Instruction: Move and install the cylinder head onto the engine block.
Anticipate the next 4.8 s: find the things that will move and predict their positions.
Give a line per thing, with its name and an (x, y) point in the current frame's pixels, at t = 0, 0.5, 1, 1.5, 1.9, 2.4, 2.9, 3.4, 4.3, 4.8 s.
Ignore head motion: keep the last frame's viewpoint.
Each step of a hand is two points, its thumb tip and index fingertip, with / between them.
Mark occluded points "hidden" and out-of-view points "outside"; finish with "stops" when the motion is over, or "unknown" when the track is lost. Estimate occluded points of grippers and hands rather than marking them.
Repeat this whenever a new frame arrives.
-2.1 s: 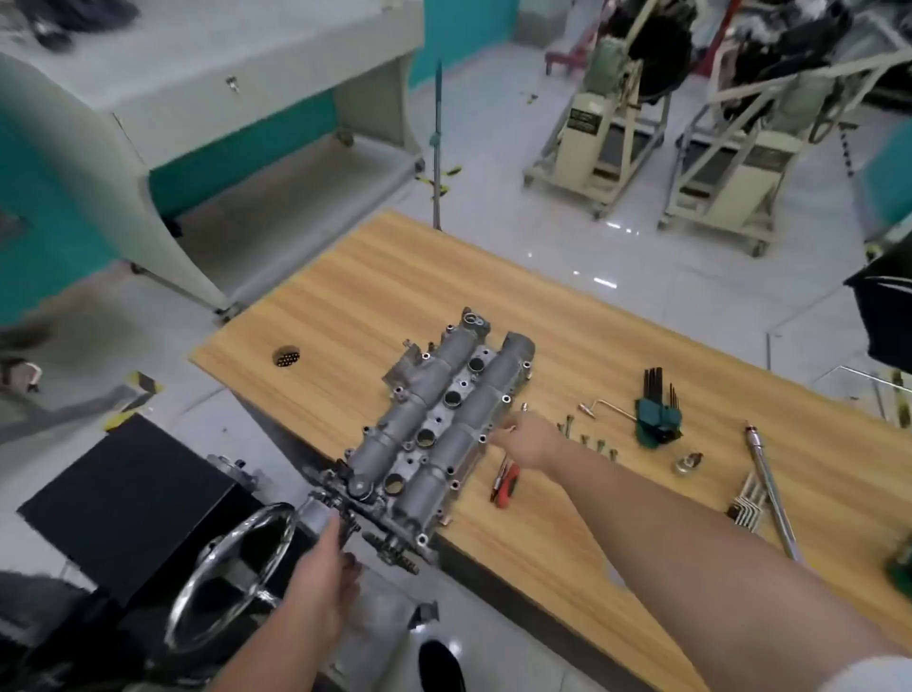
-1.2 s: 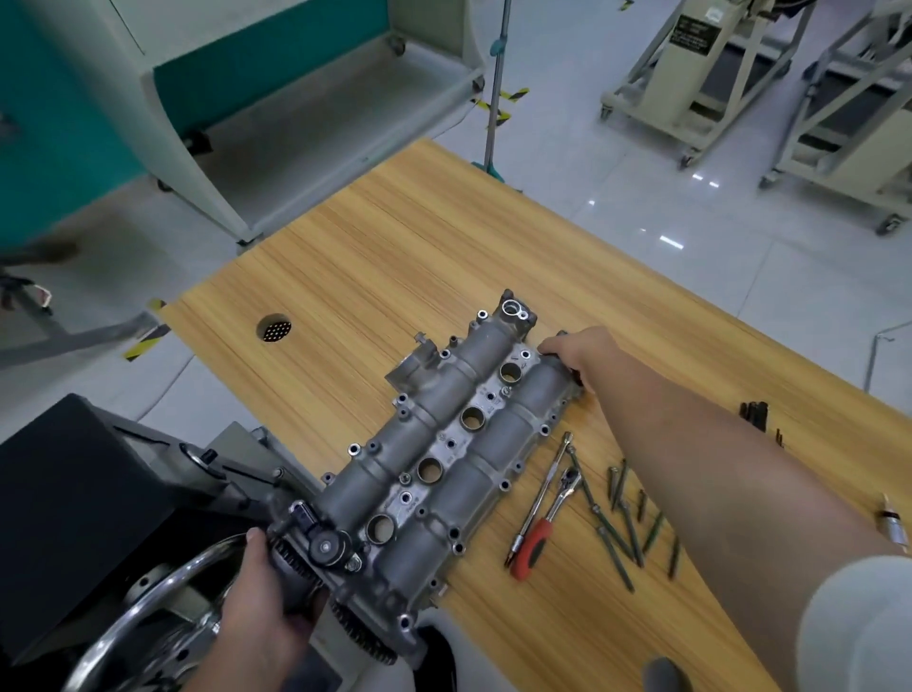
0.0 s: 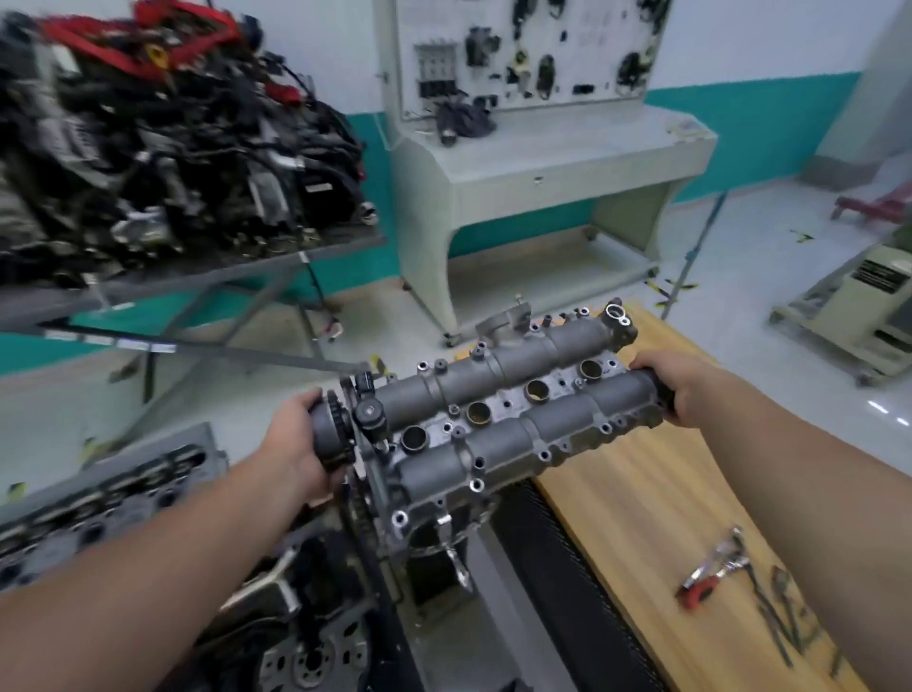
grey aluminium cylinder head: (502, 411) (92, 470) outside outside (19, 560) (6, 564) (5, 566) (14, 564) outside outside
left hand: (315, 386)/(330, 406) outside outside outside outside outside outside outside outside outside
right hand: (617, 371)/(625, 378) (295, 388)/(308, 403) (207, 458)/(224, 485) (202, 460)/(216, 485) (208, 467)/(228, 481) (197, 483)/(213, 492) (203, 482)/(221, 491) (210, 482)/(229, 490) (216, 474)/(232, 483) (217, 473)/(230, 483)

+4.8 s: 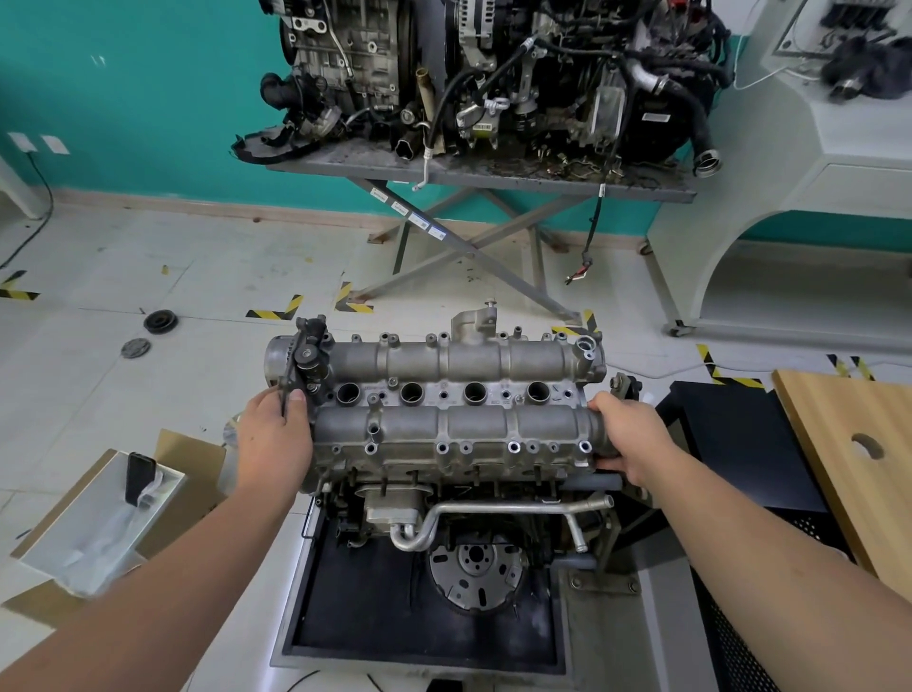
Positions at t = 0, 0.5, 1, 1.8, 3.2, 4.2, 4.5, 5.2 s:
left hand: (290, 392)/(300, 418) (287, 394)/(293, 415) (290, 394)/(291, 424) (384, 497)/(371, 430) (369, 493)/(365, 427) (367, 499)/(361, 437) (367, 501)/(361, 440) (578, 495)/(592, 433)
right hand: (589, 404)/(587, 416) (592, 401)/(589, 420) (590, 401)/(585, 417) (538, 429)/(566, 401) (564, 475)/(574, 407) (566, 478)/(574, 404) (564, 477)/(573, 405) (637, 481)/(635, 405)

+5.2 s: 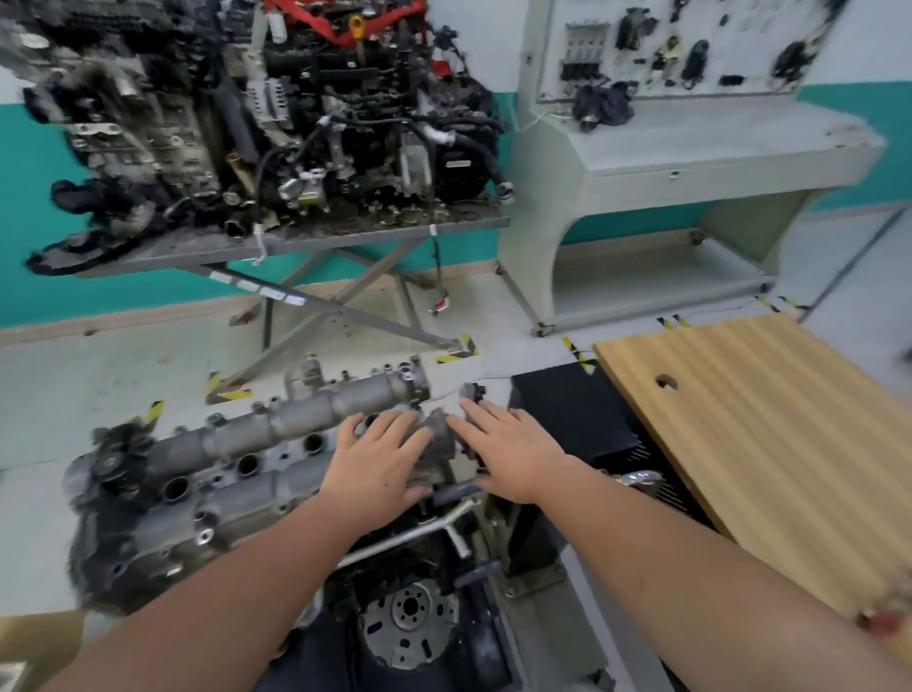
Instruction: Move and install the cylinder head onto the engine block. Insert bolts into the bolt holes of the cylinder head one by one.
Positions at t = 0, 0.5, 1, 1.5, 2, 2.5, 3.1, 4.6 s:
left hand: (426, 504)/(426, 444) (696, 488)/(711, 440) (885, 619)/(884, 597) (904, 620)/(882, 600) (888, 584)/(856, 573) (899, 570)/(870, 554) outside outside
right hand: (476, 473)/(456, 408) (737, 500)/(743, 456) outside outside outside outside outside outside

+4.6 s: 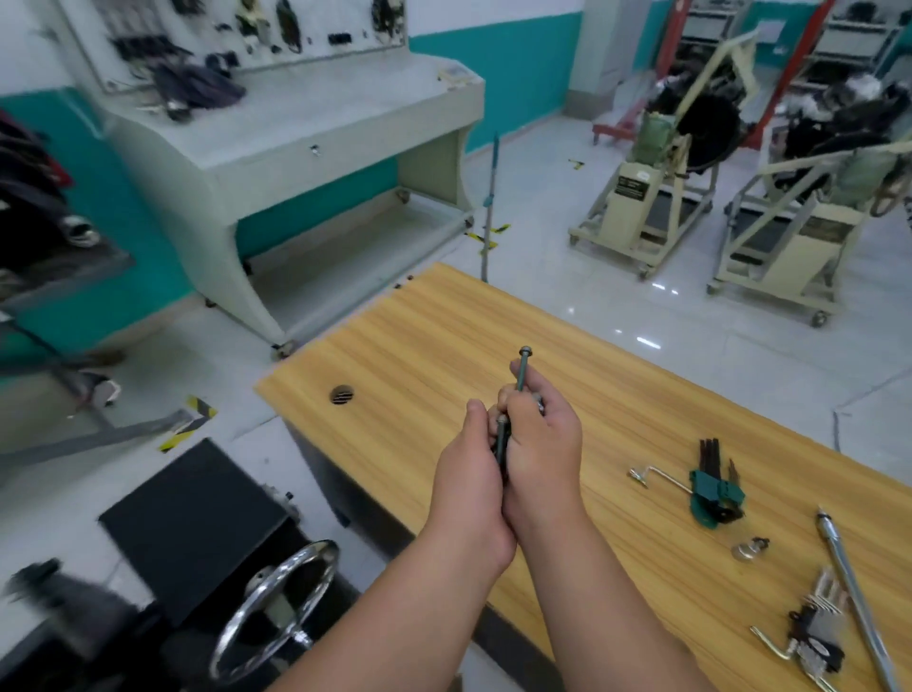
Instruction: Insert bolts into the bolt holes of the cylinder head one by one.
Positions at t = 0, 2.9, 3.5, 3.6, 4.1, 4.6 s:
bunch of long bolts: (509, 421) hidden hidden hidden outside outside

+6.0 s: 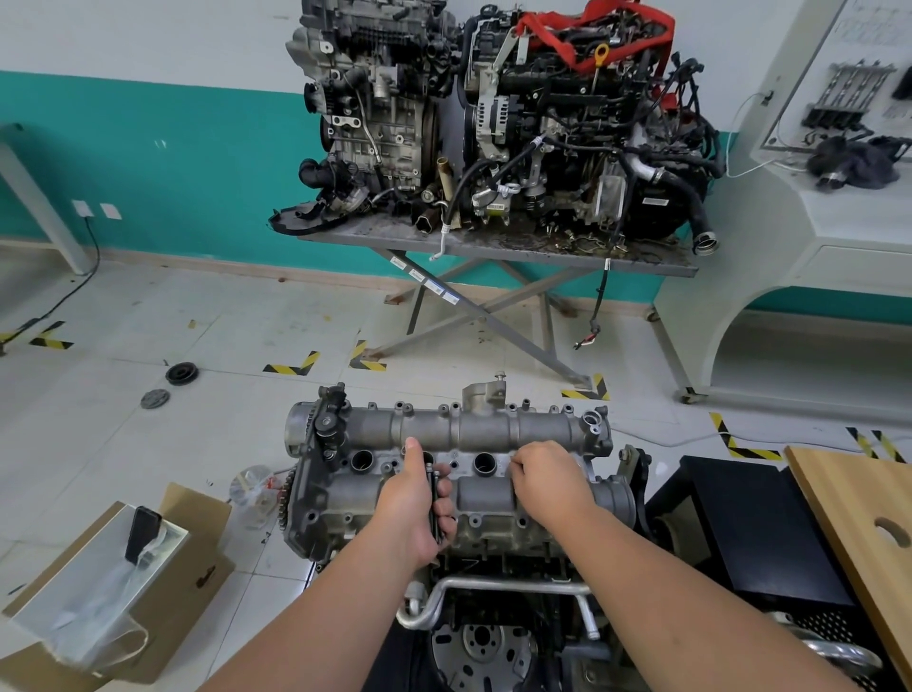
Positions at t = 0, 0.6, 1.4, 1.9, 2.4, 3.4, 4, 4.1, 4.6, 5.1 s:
bunch of long bolts: (435, 507) (424, 507) hidden hidden hidden (434, 478) (447, 459) (451, 457) (456, 442) (461, 442)
left hand: (413, 436)/(449, 469) (410, 439)/(443, 473) (435, 452)/(452, 493) (440, 431)/(448, 480) (451, 437)/(446, 489) (410, 417)/(454, 448) (417, 402)/(465, 421) (419, 401)/(465, 419) (422, 399)/(478, 416) (439, 402)/(479, 413)
right hand: (522, 457)/(523, 474) (526, 458)/(522, 467) (518, 453)/(517, 467) (512, 454)/(511, 466) (503, 450)/(511, 462) (457, 457)/(447, 449) (473, 445)/(461, 427) (472, 442)/(464, 426) (462, 448)/(459, 433) (478, 432)/(467, 440)

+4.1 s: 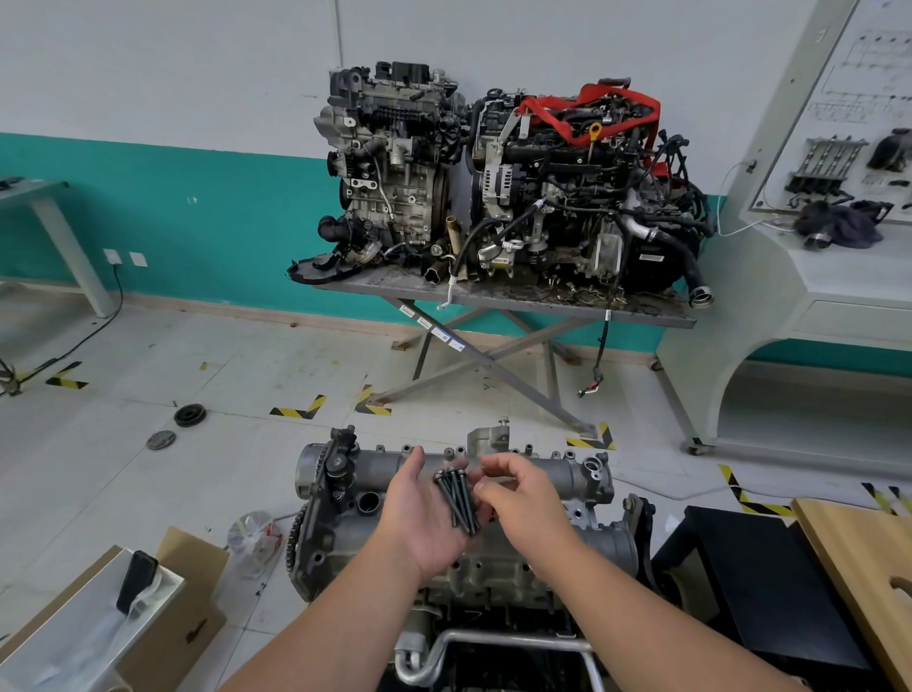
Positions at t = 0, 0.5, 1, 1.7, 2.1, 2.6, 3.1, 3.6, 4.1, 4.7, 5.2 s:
bunch of long bolts: (456, 499) (460, 485) (465, 485) (461, 507) (460, 511) (387, 491) (395, 497) (402, 502) (420, 508) (456, 510) (443, 527)
long bolt: hidden hidden hidden hidden (462, 486) (490, 480) hidden hidden hidden hidden hidden
long bolt: hidden hidden hidden hidden hidden hidden hidden hidden hidden (479, 479) (534, 495)
left hand: (426, 444)/(470, 462) (429, 442)/(482, 460) (445, 445)/(483, 457) (475, 519)/(492, 494) (492, 525)/(483, 481) (406, 460)/(405, 464) (409, 464)/(408, 470) (412, 467)/(411, 473) (419, 480)/(427, 471) (459, 482)/(469, 472) (444, 502)/(451, 495)
right hand: (476, 485)/(469, 468) (467, 491)/(464, 476) (482, 476)/(471, 483) (448, 485)/(456, 503) (463, 494)/(456, 494) (491, 482)/(486, 499) (464, 492)/(466, 499) (454, 511)/(455, 518) (466, 491)/(464, 513) (464, 499)/(463, 470) (541, 479)/(542, 457)

